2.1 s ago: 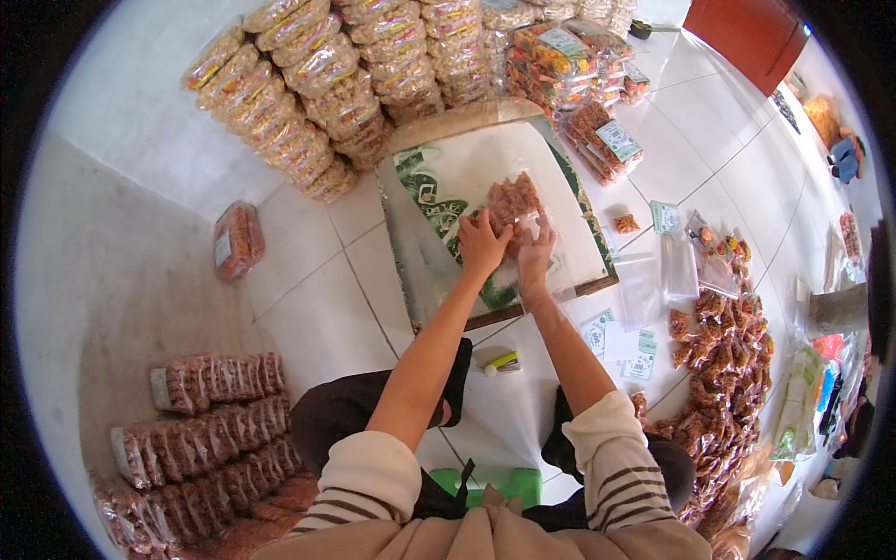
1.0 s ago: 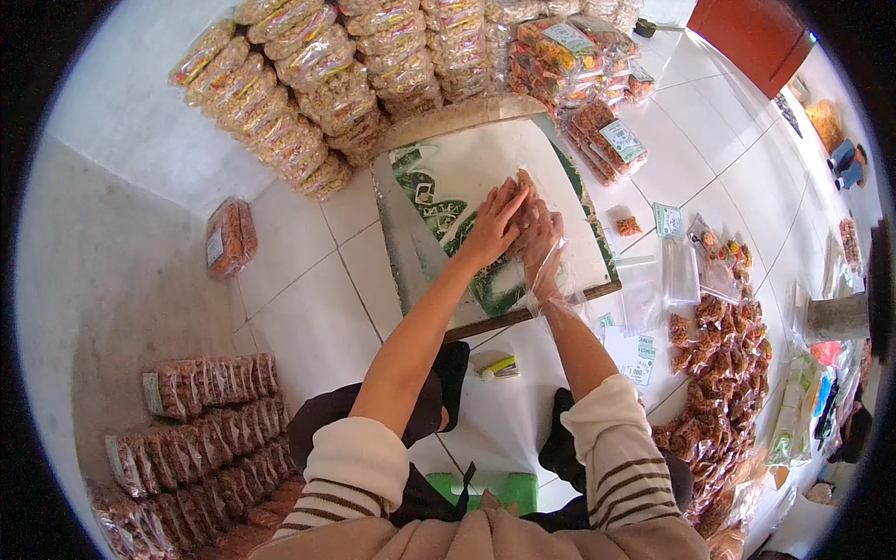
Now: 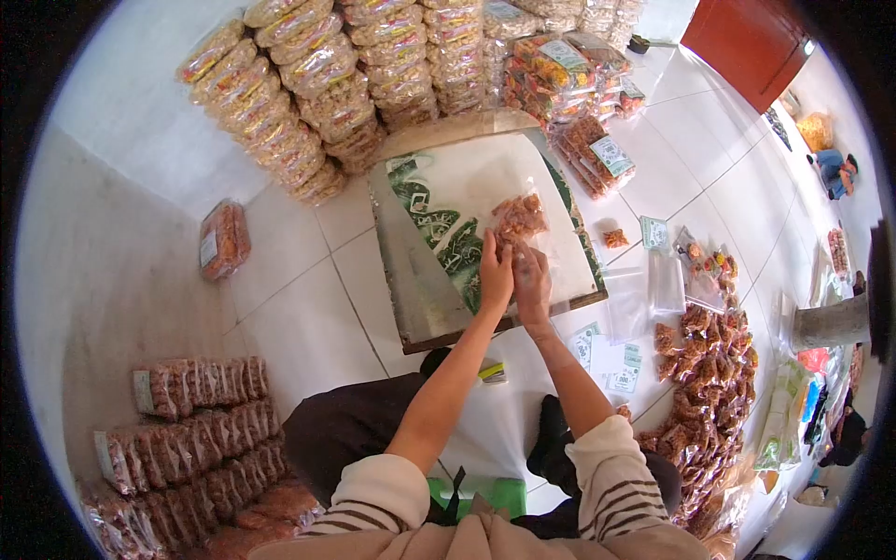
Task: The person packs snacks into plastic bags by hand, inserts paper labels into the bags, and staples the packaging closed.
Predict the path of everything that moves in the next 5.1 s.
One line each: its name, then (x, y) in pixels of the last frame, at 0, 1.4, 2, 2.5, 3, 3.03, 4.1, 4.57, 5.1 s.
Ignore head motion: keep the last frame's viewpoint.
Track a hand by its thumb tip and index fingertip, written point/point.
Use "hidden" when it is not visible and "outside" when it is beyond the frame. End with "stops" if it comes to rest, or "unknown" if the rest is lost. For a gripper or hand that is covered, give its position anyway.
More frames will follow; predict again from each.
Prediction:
left hand: (508, 244)/(485, 226) (484, 236)/(476, 229) (502, 213)/(500, 194) (507, 223)/(503, 197) (507, 223)/(505, 198) (507, 224)/(506, 199) (517, 222)/(522, 196) (515, 212)/(489, 203) (521, 231)/(496, 215)
right hand: (513, 268)/(521, 243) (509, 259)/(515, 252) (510, 233)/(509, 229) (523, 237)/(524, 230) (518, 234)/(533, 228) (519, 232)/(534, 227) (536, 237)/(535, 226) (518, 251)/(527, 234) (525, 243)/(525, 234)

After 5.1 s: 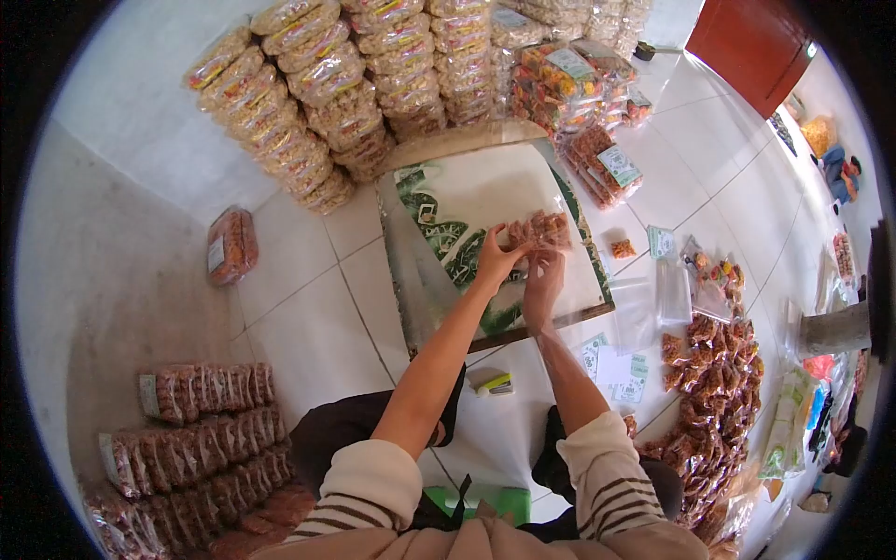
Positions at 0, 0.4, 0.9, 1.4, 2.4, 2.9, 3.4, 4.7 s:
clear plastic bag of snack packets: (539, 239) (540, 243) (552, 241) (553, 242) (543, 264) (537, 261) (538, 256) (544, 259)
left hand: (529, 243)/(504, 226) (534, 247)/(512, 234) (544, 223)/(551, 202) (545, 228)/(562, 208) (558, 250)/(560, 244) (544, 235)/(535, 218) (548, 242)/(537, 214) (528, 253)/(509, 237)
right hand: (534, 256)/(533, 247) (538, 271)/(541, 258) (544, 249)/(555, 238) (546, 244)/(561, 230) (553, 255)/(553, 242) (545, 279)/(553, 267) (551, 277)/(558, 260) (531, 289)/(536, 263)

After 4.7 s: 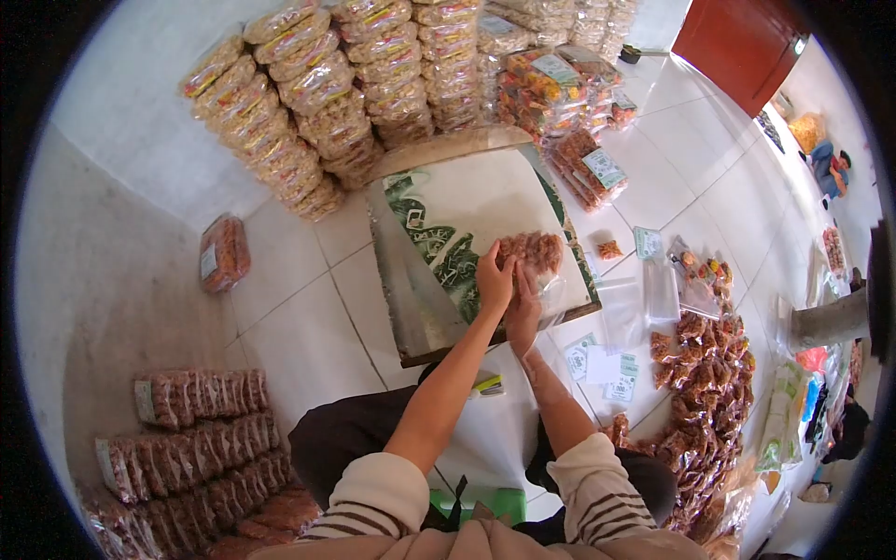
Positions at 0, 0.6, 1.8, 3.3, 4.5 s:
handful of small brown snack packets: hidden hidden hidden (638, 419) (624, 387)
left hand: (514, 255)/(496, 241) (541, 256)/(558, 236) (630, 375)/(636, 349) (631, 421)/(639, 405) (630, 374)/(630, 377)
right hand: (517, 290)/(522, 264) (536, 274)/(548, 249) (653, 391)/(655, 376) (638, 423)/(646, 416) (638, 399)/(651, 396)

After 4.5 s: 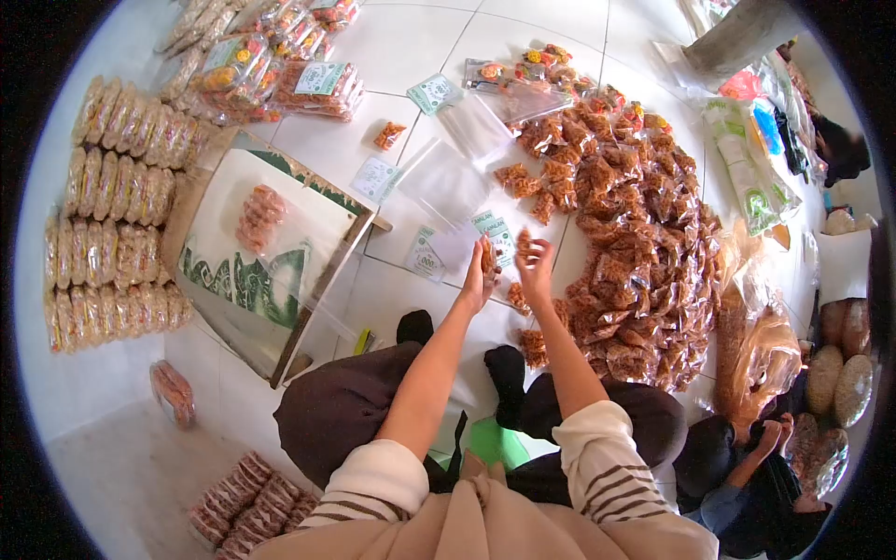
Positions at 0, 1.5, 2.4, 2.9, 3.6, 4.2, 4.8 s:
clear plastic bag of snack packets: (266, 227) (268, 240) (265, 249) (274, 222) (263, 218) (263, 216) (265, 223)
handful of small brown snack packets: (489, 256) (374, 295) (323, 295) (271, 261) (249, 244) hidden hidden
left hand: (478, 241)/(492, 239) (316, 328)/(281, 313) (326, 329)/(315, 327) (238, 255)/(238, 246) (259, 251)/(245, 245) (264, 243)/(254, 235) (525, 320)/(532, 289)
right hand: (514, 258)/(532, 242) (367, 323)/(384, 288) (326, 309)/(336, 288) (274, 272)/(282, 257) (264, 259)/(245, 242) (353, 324)/(338, 305) (617, 328)/(645, 309)

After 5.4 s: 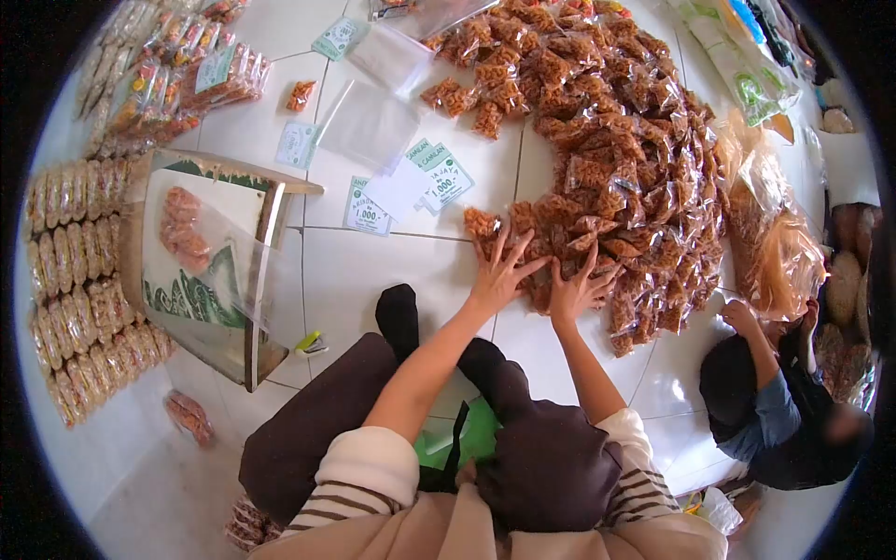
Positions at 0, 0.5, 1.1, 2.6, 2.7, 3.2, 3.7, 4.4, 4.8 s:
clear plastic bag of snack packets: (193, 234) (193, 234) (193, 234) (193, 234) (193, 234) (193, 234) (195, 236) (199, 223) (209, 216)
heap of small brown snack packets: (549, 252) (496, 200) (471, 202) stops
handful of small brown snack packets: hidden hidden (490, 183) (177, 434) (178, 432) (323, 327) (278, 310) (201, 261) (210, 268)
left hand: (521, 291)/(547, 257) (475, 211)/(481, 172) (488, 202)/(471, 163) (125, 433)/(139, 411) (135, 437)/(143, 405) (275, 337)/(217, 320) (239, 304)/(217, 286) (221, 305)/(203, 278) (191, 280)/(184, 268)
right hand: (556, 261)/(595, 242) (510, 217)/(532, 180) (484, 183)/(494, 172) (225, 436)/(142, 417) (214, 435)/(152, 417) (315, 339)/(326, 303) (274, 322)/(281, 288) (205, 268)/(194, 231) (214, 278)/(198, 244)

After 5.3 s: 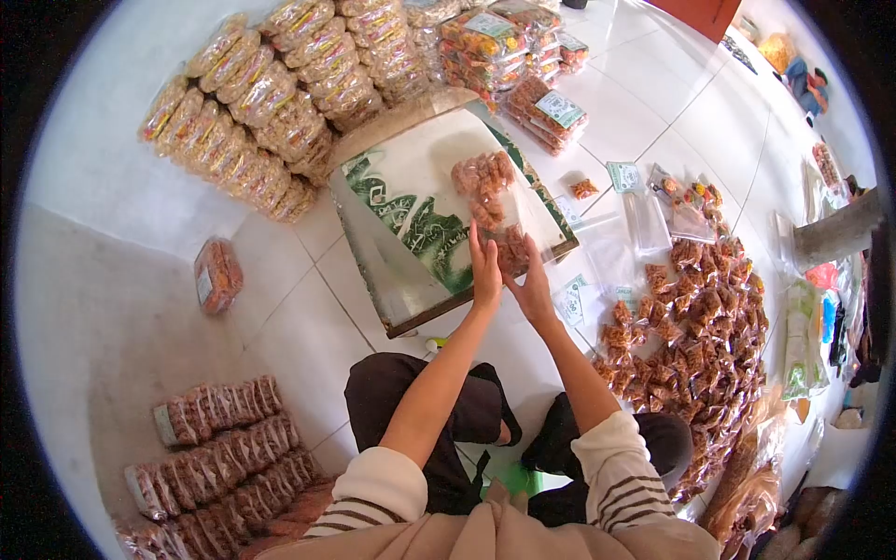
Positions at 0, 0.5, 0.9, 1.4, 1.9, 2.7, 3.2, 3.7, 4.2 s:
handful of small brown snack packets: (512, 251) (505, 254) (524, 239) (531, 226) (530, 220) hidden hidden hidden hidden
left hand: (493, 237)/(474, 218) (483, 227)/(478, 211) (499, 226)/(478, 204) (500, 198)/(515, 189) (519, 204)/(523, 194) (525, 214)/(535, 191) (507, 226)/(527, 210) (644, 314)/(650, 306) (608, 330)/(599, 317)
right hand: (502, 273)/(528, 234) (503, 272)/(512, 236) (528, 252)/(548, 225) (529, 236)/(549, 215) (532, 232)/(547, 211) (526, 215)/(532, 199) (544, 287)/(535, 265) (648, 333)/(646, 324) (621, 334)/(630, 329)

